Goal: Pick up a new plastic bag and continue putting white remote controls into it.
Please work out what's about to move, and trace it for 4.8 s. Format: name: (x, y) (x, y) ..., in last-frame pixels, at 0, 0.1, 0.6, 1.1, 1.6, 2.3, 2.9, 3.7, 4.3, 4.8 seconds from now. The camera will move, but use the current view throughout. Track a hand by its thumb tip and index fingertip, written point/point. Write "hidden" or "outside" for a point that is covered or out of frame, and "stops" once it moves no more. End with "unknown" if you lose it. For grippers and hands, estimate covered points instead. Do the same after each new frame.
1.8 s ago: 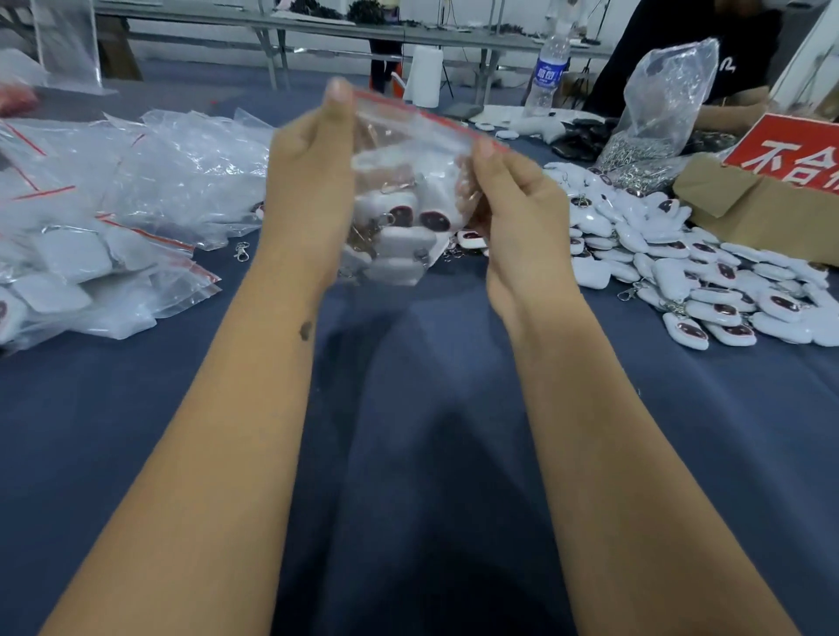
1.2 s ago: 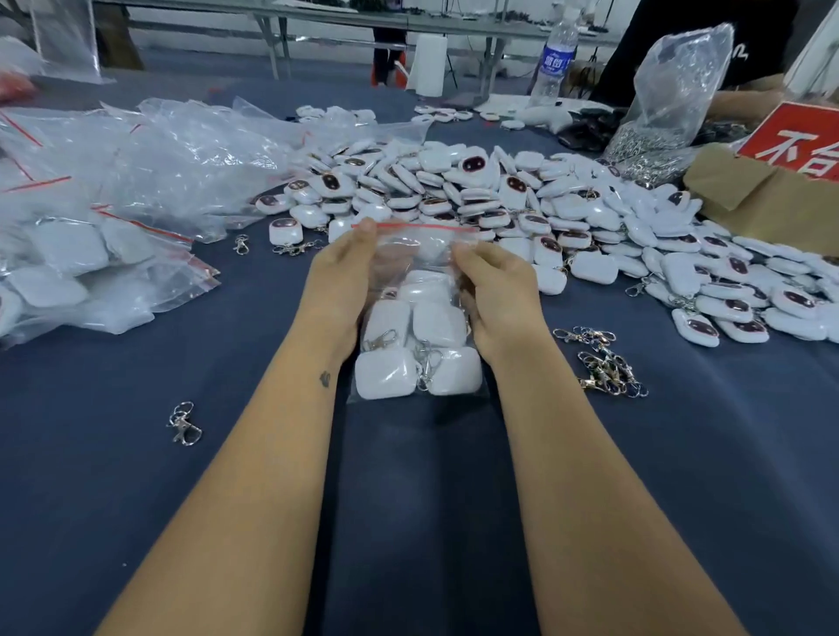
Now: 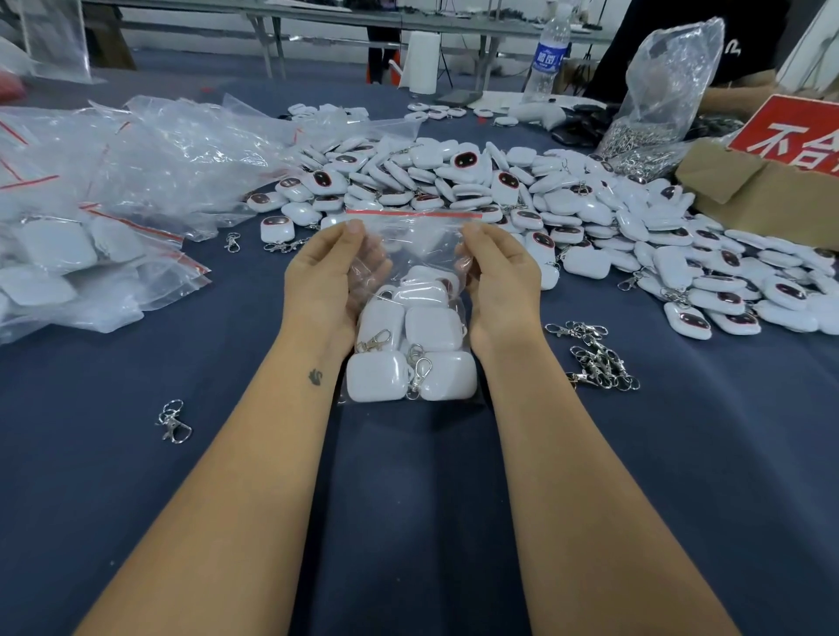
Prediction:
clear zip bag full of white remotes: (412, 315) (412, 315) (413, 315) (412, 315) (411, 314) (413, 314) (413, 318) (414, 320) (411, 320) (399, 301)
left hand: (365, 230)/(369, 232) (366, 230)/(368, 231) (367, 230)/(366, 232) (370, 226)/(371, 228) (384, 232)/(388, 235) (390, 234)/(397, 238) (397, 238)/(404, 244) (412, 248)/(417, 245) (413, 247)/(416, 240) (357, 221)/(363, 227)
right hand: (458, 233)/(461, 236) (450, 235)/(453, 245) (439, 241)/(437, 243) (431, 242)/(432, 242) (422, 247)/(424, 241) (418, 245)/(421, 242) (414, 249)/(417, 243) (414, 248)/(415, 243) (416, 249)/(414, 243) (397, 261)/(393, 255)

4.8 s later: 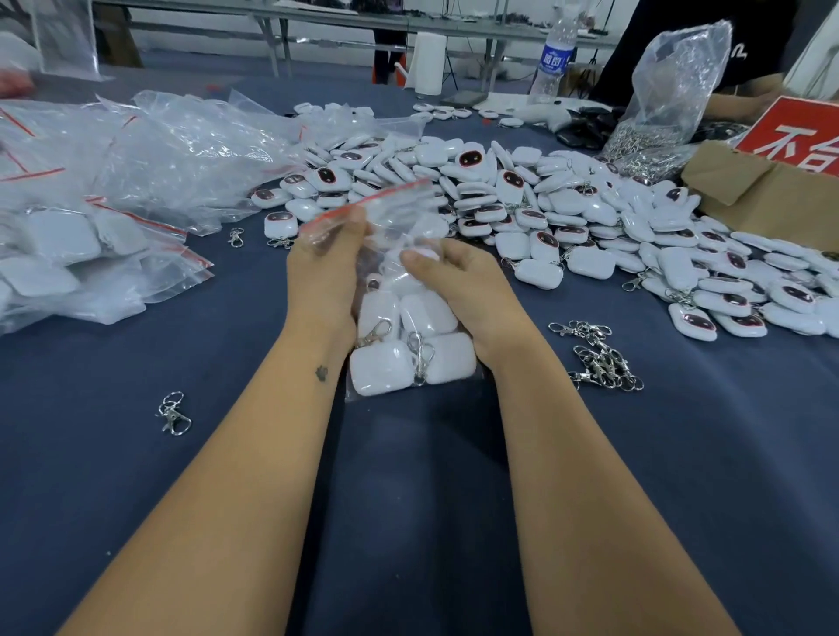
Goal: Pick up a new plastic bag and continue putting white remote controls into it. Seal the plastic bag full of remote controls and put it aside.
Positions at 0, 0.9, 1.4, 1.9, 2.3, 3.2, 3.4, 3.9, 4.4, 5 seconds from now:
clear zip bag full of white remotes: (401, 299) (163, 207) (20, 275) stops
clear zip bag with red strip: hidden hidden hidden (210, 181) (397, 176) (394, 221) (385, 270) (371, 262) (380, 275) (261, 248)
left hand: (361, 216)/(366, 222) (111, 189)/(114, 212) (122, 194)/(102, 135) (252, 252)/(243, 206) (341, 205)/(364, 198) (337, 236)/(348, 224) (339, 226)/(345, 225) (307, 212)/(331, 215) (326, 211)/(334, 182) (362, 284)/(350, 282)
right hand: (401, 256)/(397, 251) (152, 251)/(175, 218) (250, 266)/(231, 256) (399, 255)/(379, 245) (444, 214)/(471, 201) (462, 217)/(456, 220) (440, 242)/(438, 244) (414, 267)/(415, 253) (427, 258)/(441, 241) (478, 288)/(496, 267)

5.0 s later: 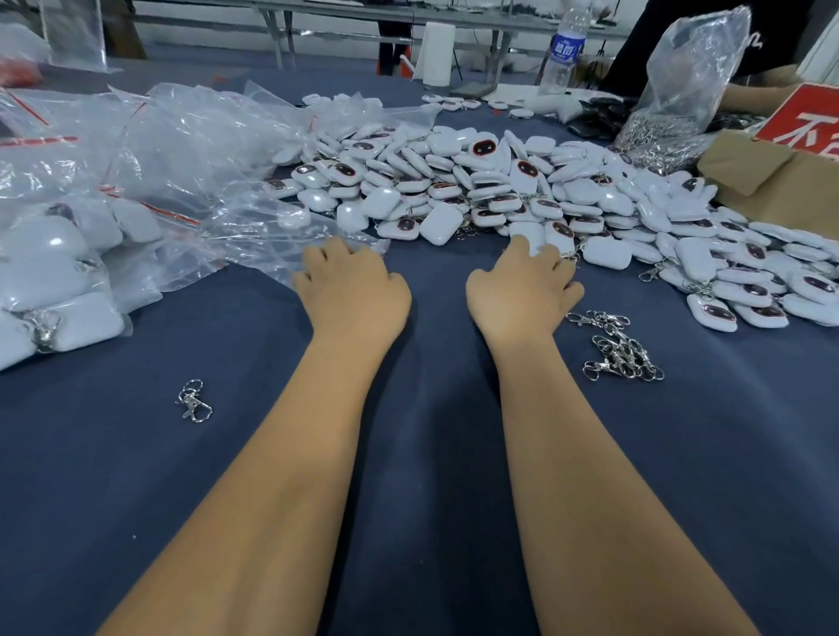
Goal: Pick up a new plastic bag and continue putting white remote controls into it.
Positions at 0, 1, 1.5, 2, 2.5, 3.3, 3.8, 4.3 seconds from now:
white remote control with key clasp: hidden (430, 240) (433, 227) (422, 244) (422, 244) (417, 242) (425, 244) (455, 225)
left hand: (377, 274)/(364, 272) (411, 236)/(420, 221) (415, 249)/(418, 224) (413, 246)/(426, 226) (411, 248)/(427, 230) (410, 238)/(419, 227) (418, 240)/(430, 227) (343, 267)/(345, 252)
right hand: (494, 279)/(511, 257) (438, 236)/(423, 228) (430, 230)/(428, 232) (427, 239)/(418, 237) (427, 240)/(415, 236) (416, 260)/(409, 237) (424, 260)/(421, 237) (446, 238)/(455, 226)

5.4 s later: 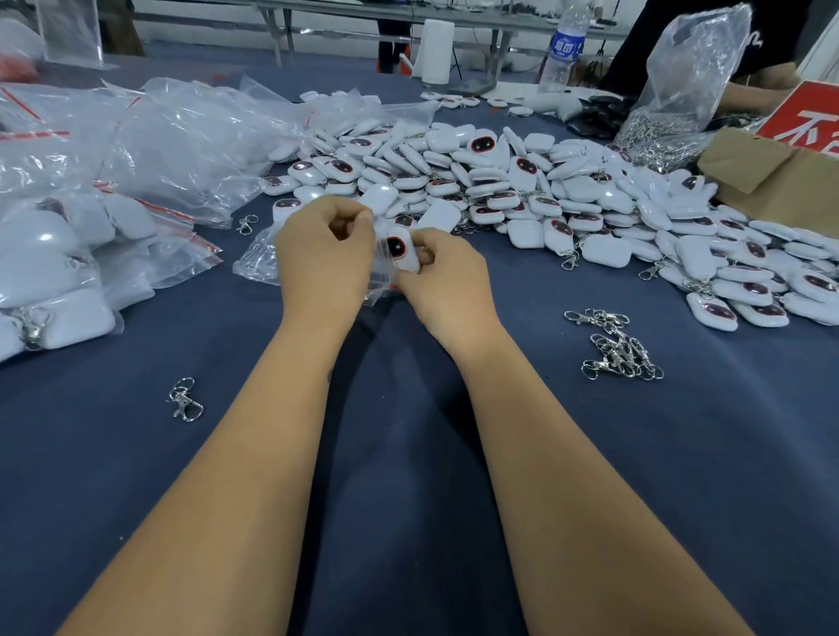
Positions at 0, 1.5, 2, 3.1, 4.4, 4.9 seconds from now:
clear zip bag with red strip: (302, 256) (292, 229) (285, 238) (263, 244) stops
white remote control with key clasp: (397, 248) hidden (282, 259) stops
white remote control with key clasp: (439, 216) (439, 216) (439, 216) (422, 234) (421, 241) (412, 243)
left hand: (362, 210)/(372, 209) (379, 221)/(380, 230) (369, 260)/(375, 256) (408, 249)/(399, 209) (412, 240)/(419, 223) (409, 234)/(414, 228)
right hand: (395, 254)/(391, 251) (446, 256)/(440, 218) (413, 255)/(422, 225) (430, 254)/(431, 210) (426, 244)/(414, 240) (414, 247)/(403, 243)

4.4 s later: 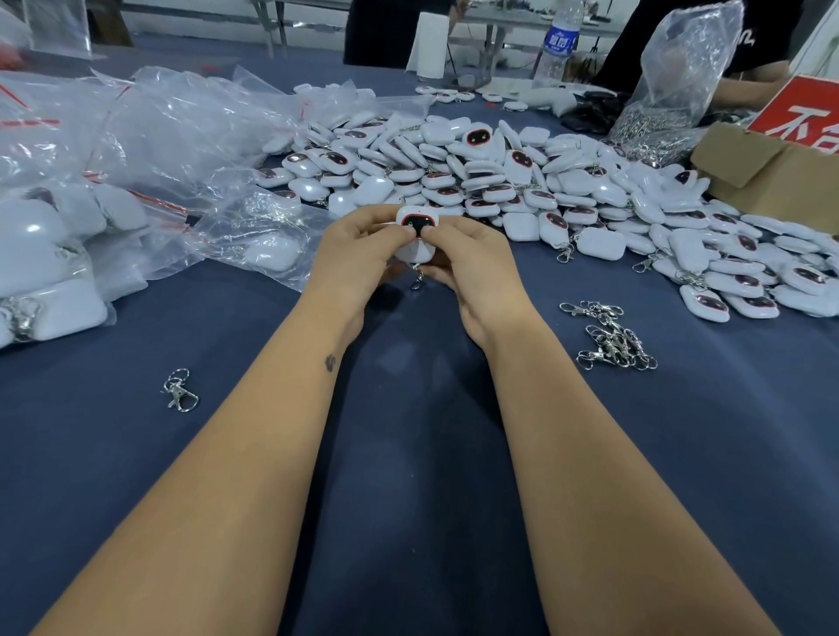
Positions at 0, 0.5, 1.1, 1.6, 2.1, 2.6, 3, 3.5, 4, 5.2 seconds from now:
clear zip bag with red strip: (258, 235) (258, 235) (258, 235) (258, 235) (281, 225) (279, 227) (310, 242) (309, 234) (293, 240) (255, 241)
white remote control with key clasp: (271, 252) (271, 252) (271, 252) (271, 252) (277, 257) hidden hidden hidden (269, 262) (251, 260)
white remote control with key clasp: (417, 232) (408, 233) (420, 227) (433, 219) (429, 218) (388, 235) hidden hidden hidden (282, 241)
white remote control with key clasp: (553, 228) (553, 228) (553, 228) (553, 228) (553, 228) (553, 228) (553, 228) (553, 228) hidden (437, 246)
left hand: (408, 231)/(416, 215) (405, 225)/(410, 219) (416, 223)/(421, 214) (371, 214)/(379, 196) (358, 251)/(364, 272) (357, 218)/(374, 224) (389, 233)/(405, 231) (397, 206)/(407, 202) (338, 259)/(344, 250) (379, 252)/(397, 215)
right hand: (422, 235)/(410, 232) (410, 239)/(399, 234) (417, 245)/(407, 229) (430, 234)/(424, 220) (428, 240)/(417, 209) (396, 249)/(389, 258) (421, 255)/(418, 230) (397, 252)/(390, 245) (480, 240)/(473, 209) (423, 262)/(425, 214)

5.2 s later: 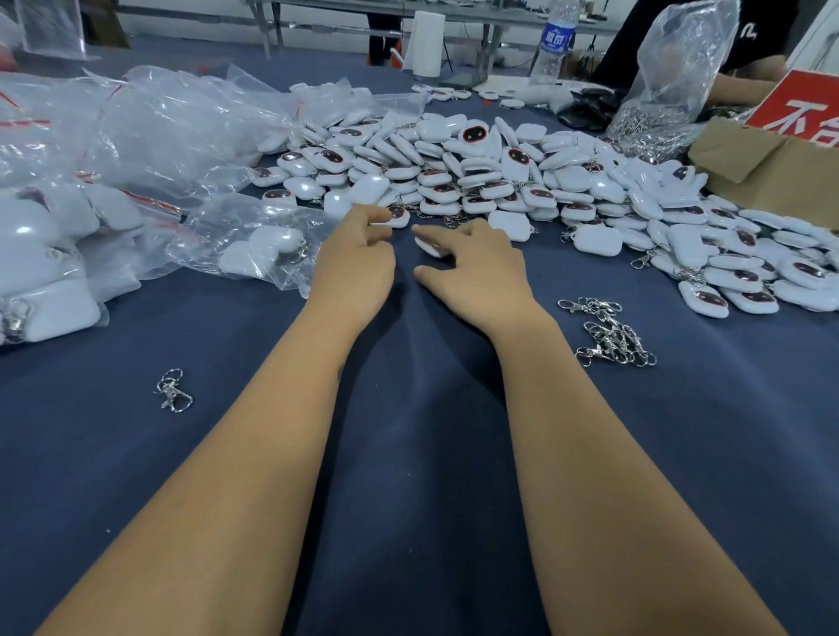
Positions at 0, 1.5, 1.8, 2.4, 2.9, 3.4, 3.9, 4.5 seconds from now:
clear zip bag with red strip: (256, 241) (256, 241) (256, 241) (256, 241) (256, 241) (256, 241) (256, 241) (293, 252)
white remote control with key clasp: (246, 258) (246, 258) (246, 258) (246, 258) (246, 258) (246, 258) (246, 258) (281, 275)
white remote control with key clasp: (433, 244) (421, 237) (410, 235) (407, 234) (410, 237) (412, 239) (425, 231) (425, 216)
left hand: (375, 250)/(393, 212) (407, 236)/(417, 210) (400, 231)/(411, 215) (402, 230)/(412, 213) (402, 236)/(411, 219) (406, 234)/(411, 218) (350, 226)/(351, 207) (372, 228)/(372, 202)
right hand: (419, 260)/(421, 212) (424, 228)/(417, 230) (418, 228)/(411, 227) (414, 242)/(404, 224) (404, 260)/(399, 229) (410, 263)/(407, 232) (421, 248)/(421, 219) (407, 227)/(424, 211)

